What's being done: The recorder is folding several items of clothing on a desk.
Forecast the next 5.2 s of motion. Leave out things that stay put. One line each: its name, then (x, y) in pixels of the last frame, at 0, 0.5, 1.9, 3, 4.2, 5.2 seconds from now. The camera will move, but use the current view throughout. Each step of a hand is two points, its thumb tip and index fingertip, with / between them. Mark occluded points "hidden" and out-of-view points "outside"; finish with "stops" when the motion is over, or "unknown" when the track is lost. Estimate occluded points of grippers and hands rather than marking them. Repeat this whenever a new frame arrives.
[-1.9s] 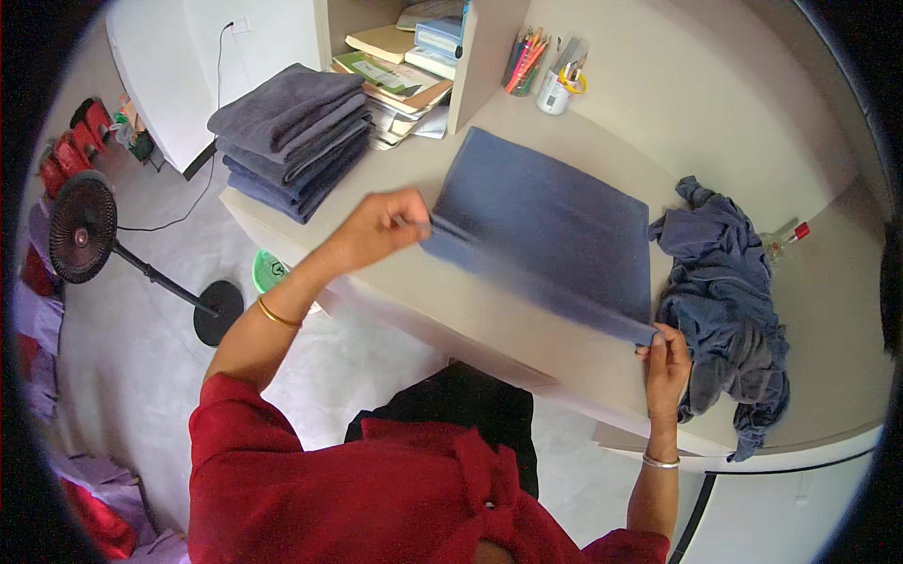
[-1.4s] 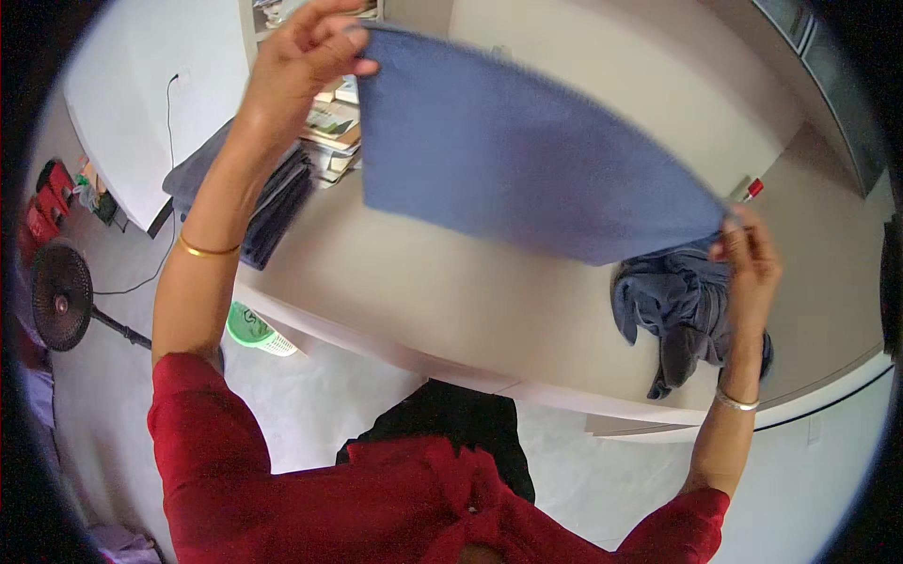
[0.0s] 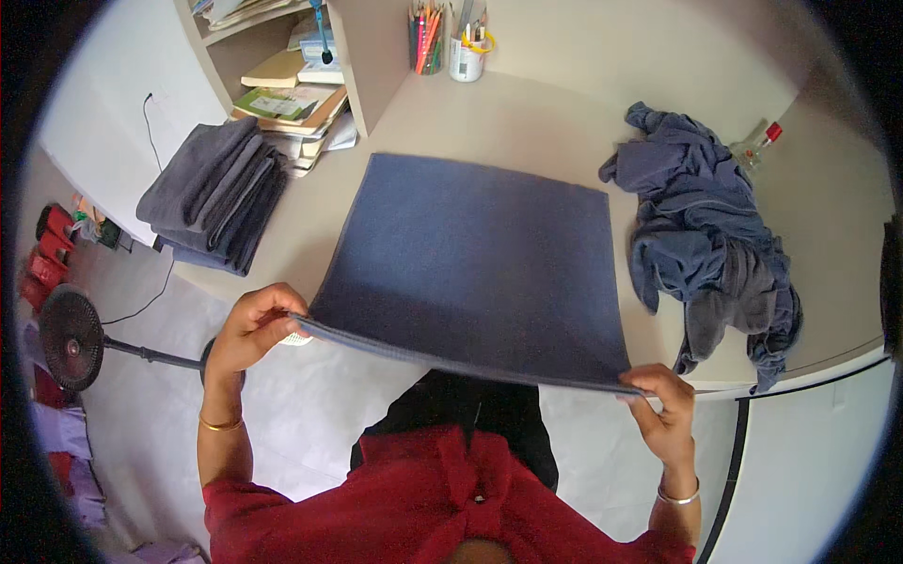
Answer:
light blue towel: (477, 268) (476, 278) (490, 251) (488, 245) (482, 314) (468, 259)
left hand: (301, 325)/(302, 317) (313, 232)/(317, 230) (467, 273)/(463, 209) (408, 218)/(424, 172) (483, 432)/(508, 395) (411, 211)/(402, 177)
right hand: (630, 400)/(631, 387) (666, 309)/(661, 313) (557, 290)/(575, 236) (565, 267)/(586, 222) (599, 409)/(602, 384) (523, 235)/(527, 198)

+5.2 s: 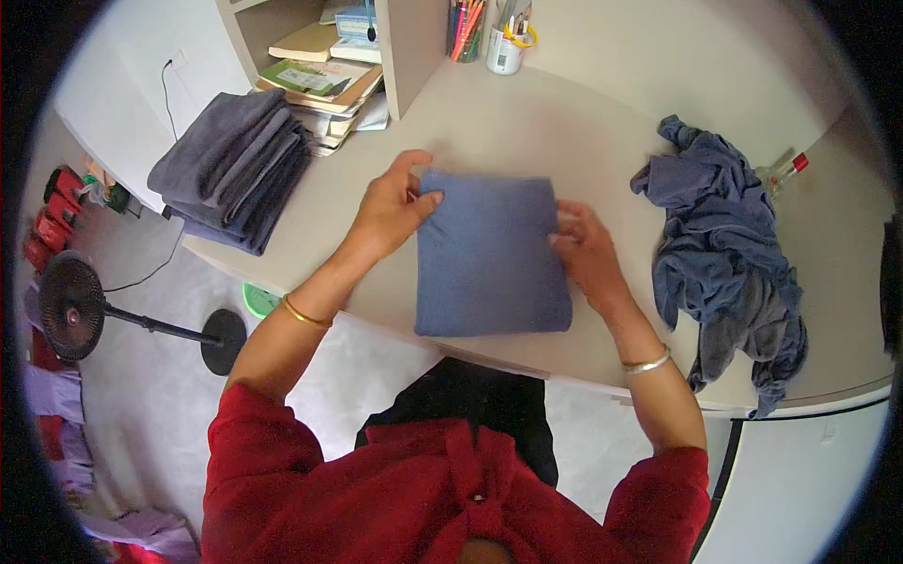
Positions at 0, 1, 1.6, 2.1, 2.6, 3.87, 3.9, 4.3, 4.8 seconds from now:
light blue towel: (492, 255) (483, 265) (493, 268) (467, 289) (470, 290) (220, 123) (218, 122) (202, 127) (198, 135)
left hand: (439, 202)/(431, 165) (463, 237)/(467, 181) (446, 356)/(474, 319) (398, 265)/(383, 259) (435, 259)/(425, 254) (187, 124)/(190, 104) (187, 122)/(191, 102) (201, 180)/(215, 118) (179, 195)/(188, 154)
right hand: (551, 237)/(557, 200) (502, 390)/(499, 328) (541, 373)/(539, 337) (518, 298)/(518, 289) (545, 278)/(554, 247) (549, 293)/(550, 273) stops

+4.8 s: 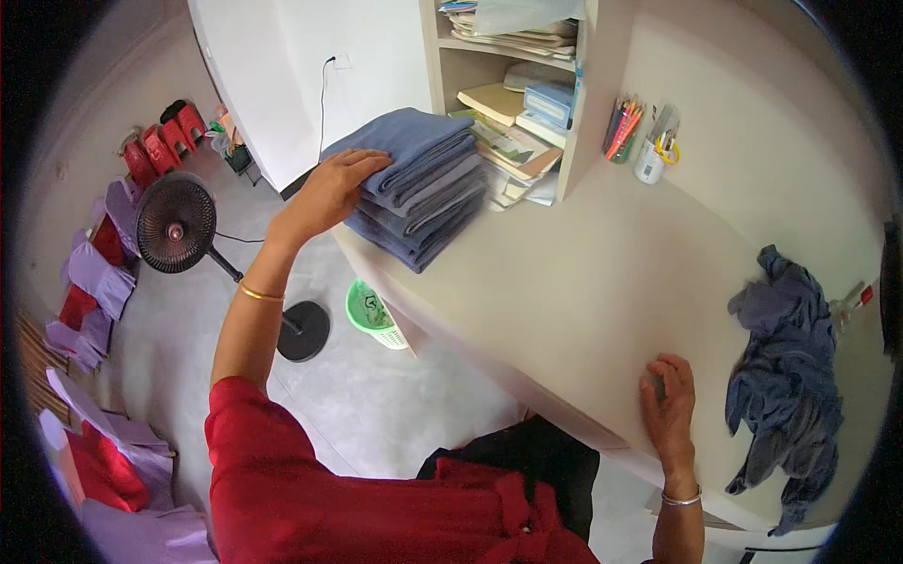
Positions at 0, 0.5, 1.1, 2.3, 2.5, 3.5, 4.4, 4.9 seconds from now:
light blue towel: (404, 144) (421, 151) stops
dark blue towel: (773, 374) (773, 374) (773, 374) (767, 377) (747, 374) (721, 319) (637, 342) (638, 337)
left hand: (363, 187)/(387, 156) (461, 185)/(460, 139) (496, 166)/(502, 139) (658, 337)/(667, 319) (670, 342)/(685, 305) (633, 250)/(638, 236) (489, 314)/(495, 304) (469, 251)/(476, 242)
right hand: (648, 385)/(656, 369) (645, 391)/(653, 374) (642, 382)/(652, 369) (779, 331)/(779, 332) (669, 329)/(673, 319) (827, 327)/(824, 321) (677, 491)/(684, 486) (717, 484)/(724, 480)

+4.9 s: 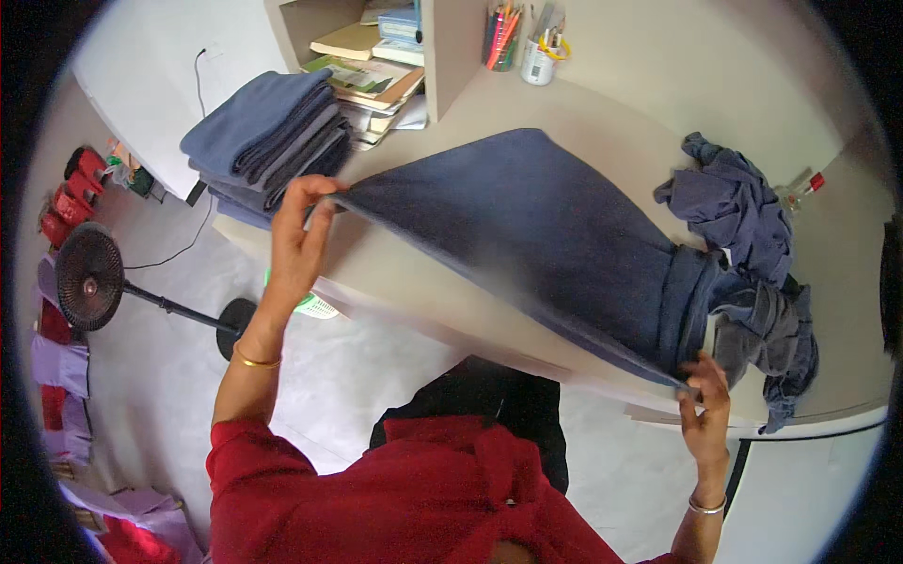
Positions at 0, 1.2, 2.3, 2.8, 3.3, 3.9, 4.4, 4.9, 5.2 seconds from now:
dark blue towel: (543, 247) (617, 248) (634, 260) (616, 256) (612, 246) (613, 254) (678, 240) (741, 323) (737, 312)
left hand: (331, 202)/(337, 190) (346, 62)/(362, 55) (671, 203)/(666, 197) (653, 204)/(653, 188) (652, 188)/(651, 175) (652, 193)/(642, 182) (669, 234)/(662, 209) (577, 341)/(564, 304) (566, 306)/(572, 286)
right hand: (683, 391)/(690, 386) (769, 233)/(771, 245) (670, 187)/(671, 164) (675, 187)/(666, 162) (675, 178)/(663, 185) (669, 193)/(658, 196) (795, 185)/(778, 184) (868, 224)/(854, 215) (873, 240)/(860, 230)

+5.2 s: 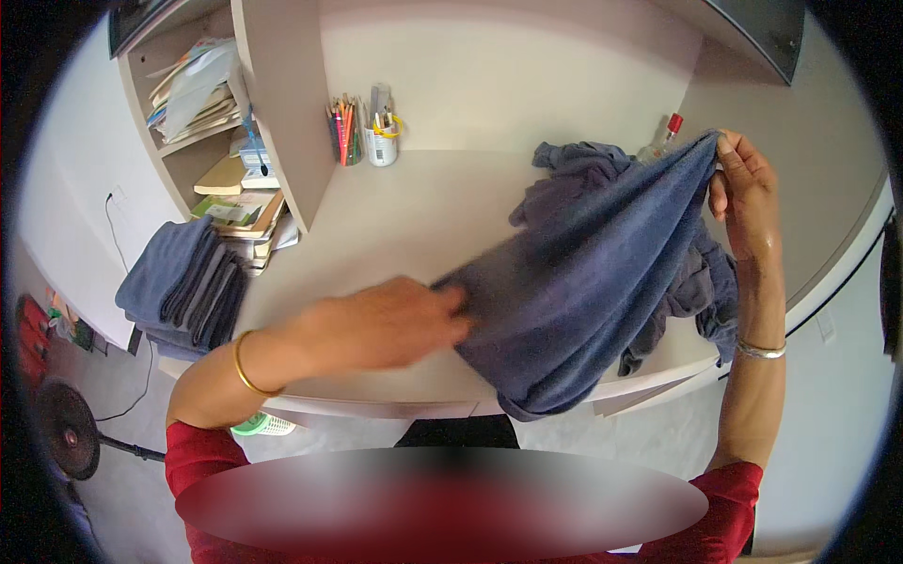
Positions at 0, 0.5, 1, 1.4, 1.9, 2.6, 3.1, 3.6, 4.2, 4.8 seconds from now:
dark blue towel: (578, 289) (512, 245) (463, 214) (457, 207) (469, 211) (503, 256) (379, 281) (386, 277) (398, 280) (399, 280)
left hand: (432, 350)/(431, 333) (362, 196)/(357, 179) (292, 131)/(299, 103) (259, 83)/(257, 81) (265, 117)/(271, 100) (347, 266)/(340, 237) (286, 336)/(280, 320) (285, 331)/(283, 324) (296, 340)/(294, 337) (294, 339)/(291, 337)
right hand: (720, 136)/(703, 138) (692, 157)/(681, 162) (670, 142)/(657, 149) (677, 110)/(662, 105) (676, 146)/(665, 142) (568, 72)/(559, 70) (473, 310)/(485, 309) (466, 341)/(471, 321) (528, 317)/(532, 308) (499, 325)/(499, 308)

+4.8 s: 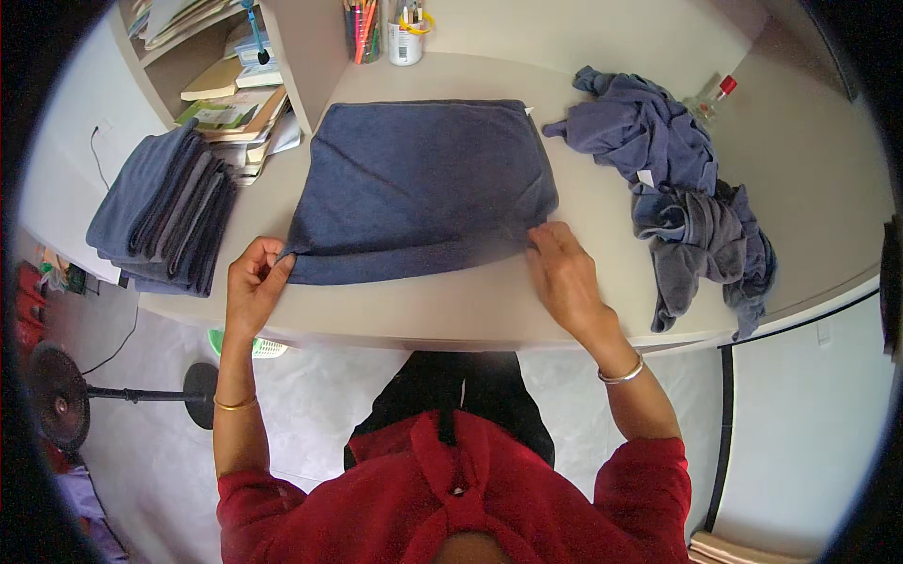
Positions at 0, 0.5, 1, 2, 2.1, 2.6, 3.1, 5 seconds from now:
dark blue towel: (423, 190) (426, 193) (425, 197) (442, 203) (441, 224) (445, 240) stops
left hand: (290, 258)/(287, 256) (290, 257)/(283, 246) (289, 258)/(285, 249) (288, 274)/(279, 260) (285, 303)/(276, 288) (372, 169)/(374, 151) (375, 139)/(379, 126) (373, 145)/(374, 133)
right hand: (533, 254)/(535, 235) (553, 258)/(562, 247) (538, 277)/(550, 263) (598, 269)/(591, 261) (583, 311)/(577, 307) (575, 192)/(585, 195) (552, 187)/(569, 177) (570, 190)/(573, 181)

